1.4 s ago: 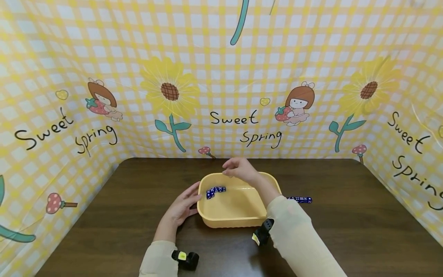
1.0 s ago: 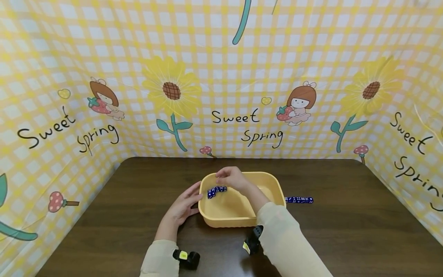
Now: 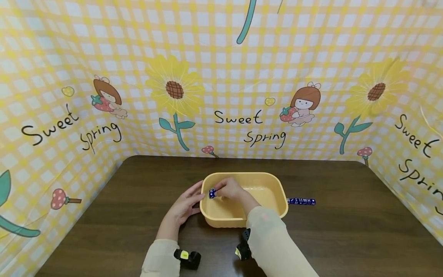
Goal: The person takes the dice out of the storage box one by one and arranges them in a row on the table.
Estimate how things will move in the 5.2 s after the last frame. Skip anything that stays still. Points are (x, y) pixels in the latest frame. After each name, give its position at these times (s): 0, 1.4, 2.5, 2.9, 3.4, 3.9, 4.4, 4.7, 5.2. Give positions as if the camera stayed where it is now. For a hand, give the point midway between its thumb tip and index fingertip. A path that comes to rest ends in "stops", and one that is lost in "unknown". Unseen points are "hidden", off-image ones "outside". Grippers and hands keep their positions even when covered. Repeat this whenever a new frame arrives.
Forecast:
blue die with white pips: (215, 195) (215, 194) (215, 195) (216, 192) (222, 180) (231, 164) (255, 160) (270, 160) (297, 168)
right hand: (208, 191) (208, 195) (209, 196) (210, 193) (214, 180) (224, 165) (247, 160) (262, 161) (289, 168)

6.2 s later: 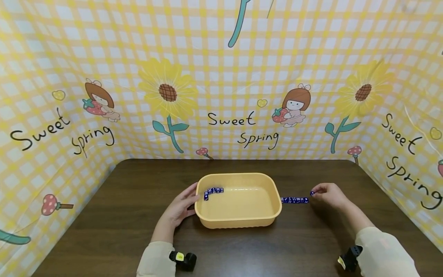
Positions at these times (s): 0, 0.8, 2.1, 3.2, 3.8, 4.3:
right hand: (303, 194) (303, 200) (303, 199) (304, 167) (281, 154) (257, 155)

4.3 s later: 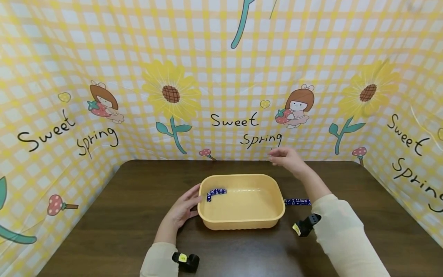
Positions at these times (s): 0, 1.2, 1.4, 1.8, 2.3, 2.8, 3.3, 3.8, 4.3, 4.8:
right hand: (260, 156) (217, 179) (217, 182) (216, 186) (217, 189) (217, 190) stops

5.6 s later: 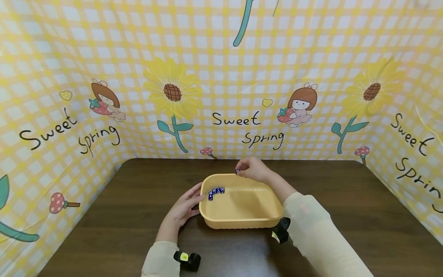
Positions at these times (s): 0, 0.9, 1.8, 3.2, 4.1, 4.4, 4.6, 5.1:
blue die with white pips: (237, 172) (274, 162) (315, 175) (320, 201) stops
right hand: (229, 172) (266, 162) (306, 176) (310, 201) (317, 196) (323, 187) (324, 179) (314, 161)

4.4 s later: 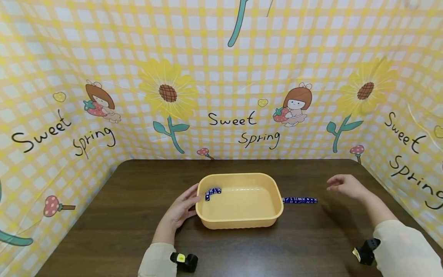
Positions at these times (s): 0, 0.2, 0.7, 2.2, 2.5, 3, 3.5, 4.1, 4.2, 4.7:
right hand: (319, 186) (319, 178) (309, 160) (227, 161) (214, 172) (202, 189) (201, 195) (201, 198) stops

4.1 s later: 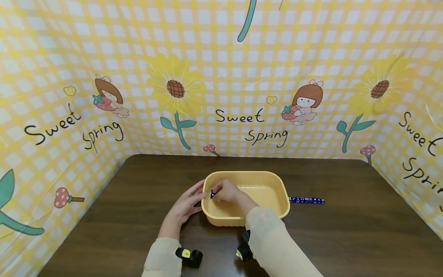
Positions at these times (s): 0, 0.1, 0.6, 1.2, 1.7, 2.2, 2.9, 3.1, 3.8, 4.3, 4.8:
blue die with white pips: (213, 195) (212, 196) (212, 196) (214, 193) (224, 181) (234, 166) (277, 152) (294, 153) (324, 174) (328, 191) (329, 200)
right hand: (207, 195) (207, 196) (205, 197) (208, 195) (218, 181) (226, 167) (269, 153) (285, 154) (316, 174) (319, 192) (320, 200)

